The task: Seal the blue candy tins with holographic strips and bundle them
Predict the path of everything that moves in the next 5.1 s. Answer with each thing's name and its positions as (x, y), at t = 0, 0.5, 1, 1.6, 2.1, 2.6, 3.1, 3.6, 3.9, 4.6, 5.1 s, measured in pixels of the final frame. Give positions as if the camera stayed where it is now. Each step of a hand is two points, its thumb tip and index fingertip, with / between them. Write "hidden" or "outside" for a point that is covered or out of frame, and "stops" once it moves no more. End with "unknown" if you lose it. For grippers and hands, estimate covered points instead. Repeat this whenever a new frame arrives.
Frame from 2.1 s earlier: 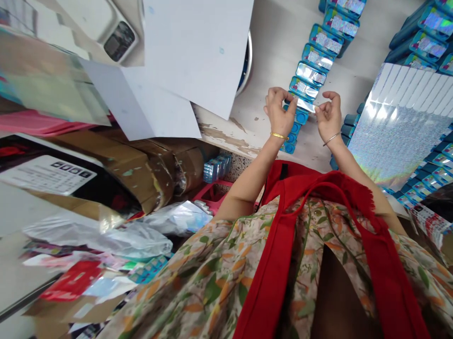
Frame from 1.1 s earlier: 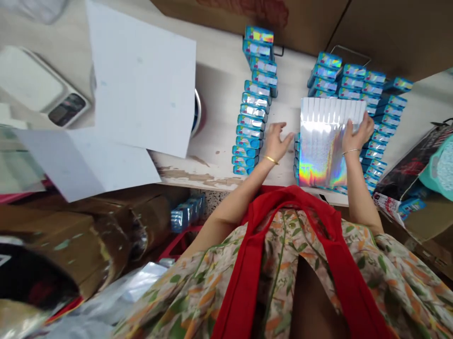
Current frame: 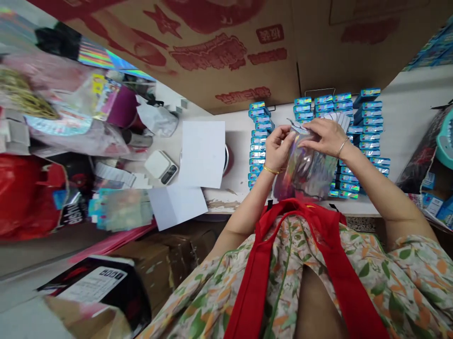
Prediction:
holographic sticker sheet: (311, 160) (305, 125) (303, 144) (304, 162) (311, 171) (319, 164) (314, 165) (318, 155) (321, 148) stops
holographic strip: hidden hidden hidden hidden hidden hidden (333, 132) (334, 151) (300, 152) (260, 165) (261, 168)
left hand: (295, 132)/(293, 131) (266, 123)/(267, 124) (280, 133)/(271, 115) (302, 132)/(305, 124) (295, 137)/(288, 122) (315, 141)/(314, 137) (330, 132)/(331, 133) (332, 149)/(328, 152) (293, 150)/(287, 154) (255, 165)/(253, 167) (258, 167)/(255, 168)
right hand: (297, 146)/(298, 128) (333, 115)/(349, 90) (328, 139)/(341, 112) (293, 141)/(301, 149) (328, 145)/(336, 149) (334, 128)/(337, 136) (333, 127)/(332, 137) unknown

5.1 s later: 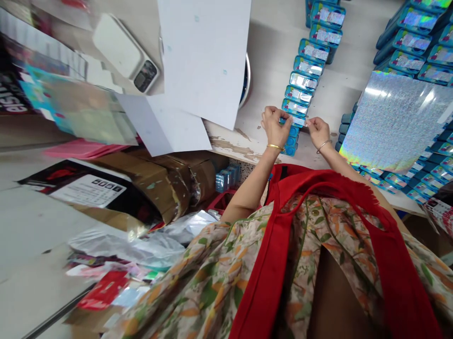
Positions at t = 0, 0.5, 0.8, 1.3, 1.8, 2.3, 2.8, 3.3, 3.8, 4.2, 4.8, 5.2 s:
holographic sticker sheet: (396, 122) (396, 122) (383, 129) (374, 136) (372, 133) (390, 125) (390, 125) (390, 125) (390, 125) (390, 125) (369, 136) (366, 135)
holographic strip: hidden hidden hidden (443, 104) (447, 118) (344, 139) (298, 138) (292, 130) stops
left hand: (291, 116)/(285, 116) (293, 112)/(273, 94) (400, 95)/(397, 86) (428, 105)/(423, 105) (424, 132)/(415, 133) (336, 133)/(320, 133) (293, 129)/(285, 133) (286, 124)/(283, 127) (290, 124)/(274, 112) (297, 114)/(285, 99) (414, 105)/(407, 102) (419, 105)/(412, 106)
right hand: (304, 115)/(307, 124) (298, 134)/(302, 121) (435, 96)/(443, 86) (452, 103)/(426, 114) (450, 98)/(428, 109) (353, 140)/(343, 145) (306, 135)/(309, 142) (298, 126)/(306, 135) (296, 139)/(297, 130) (339, 124)/(335, 114) (435, 105)/(424, 107) (433, 94)/(412, 107)

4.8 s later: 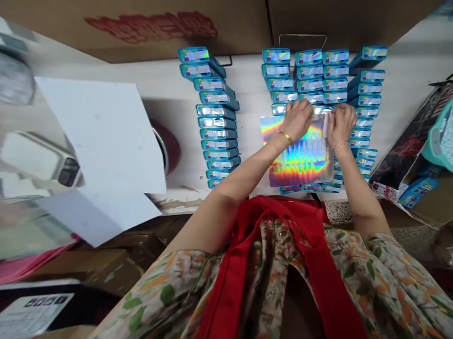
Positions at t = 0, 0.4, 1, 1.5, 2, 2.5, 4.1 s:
holographic sticker sheet: (299, 150) (294, 150) (300, 138) stops
holographic strip: hidden (317, 112) (273, 165) (234, 186) (232, 175) (232, 174) hidden
left hand: (317, 116)/(314, 113) (315, 117)/(316, 117) (266, 160)/(256, 165) (226, 182)/(222, 187) (223, 173)/(220, 178) (223, 173)/(208, 168) (287, 165)/(280, 167)
right hand: (328, 112)/(326, 114) (320, 106)/(318, 117) (288, 155)/(282, 153) (231, 189)/(245, 187) (236, 174)/(244, 176) (236, 180)/(240, 182) (318, 130)/(305, 137)

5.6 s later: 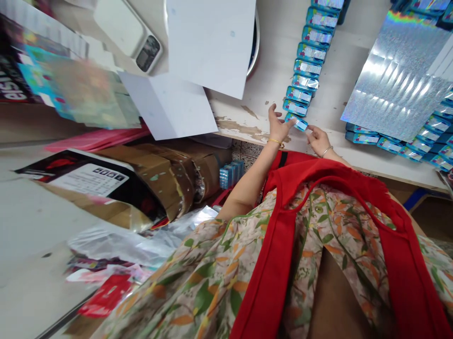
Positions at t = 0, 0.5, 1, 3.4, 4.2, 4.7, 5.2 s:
holographic sticker sheet: (400, 77) (400, 77) (400, 77) outside outside outside hidden
white backing sheet: (211, 42) (211, 42) (211, 42) outside outside outside hidden
left hand: (296, 116)/(281, 103) (297, 117)/(289, 112) (295, 119)/(292, 119) (117, 12)/(132, 32) outside outside/(16, 13) unknown
right hand: (305, 133)/(304, 127) (300, 138)/(304, 126) (296, 140)/(303, 123) (296, 116)/(299, 113) (294, 103)/(296, 104) (294, 102)/(299, 104) (278, 97)/(286, 97)

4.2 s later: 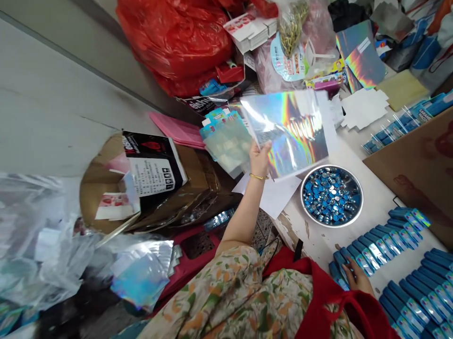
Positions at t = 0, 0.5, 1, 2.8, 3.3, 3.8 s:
holographic sticker sheet: (289, 132) (247, 109) hidden (249, 117) stops
white backing sheet: (301, 139) (249, 115) hidden (246, 134) stops
white backing sheet: (273, 193) (273, 193) (273, 193) hidden (226, 192) hidden
left hand: (270, 143)/(267, 140) (255, 124)/(252, 126) unknown
right hand: (343, 267)/(341, 260) (344, 264)/(341, 259) (336, 254)/(335, 247) (321, 275)/(321, 260) unknown

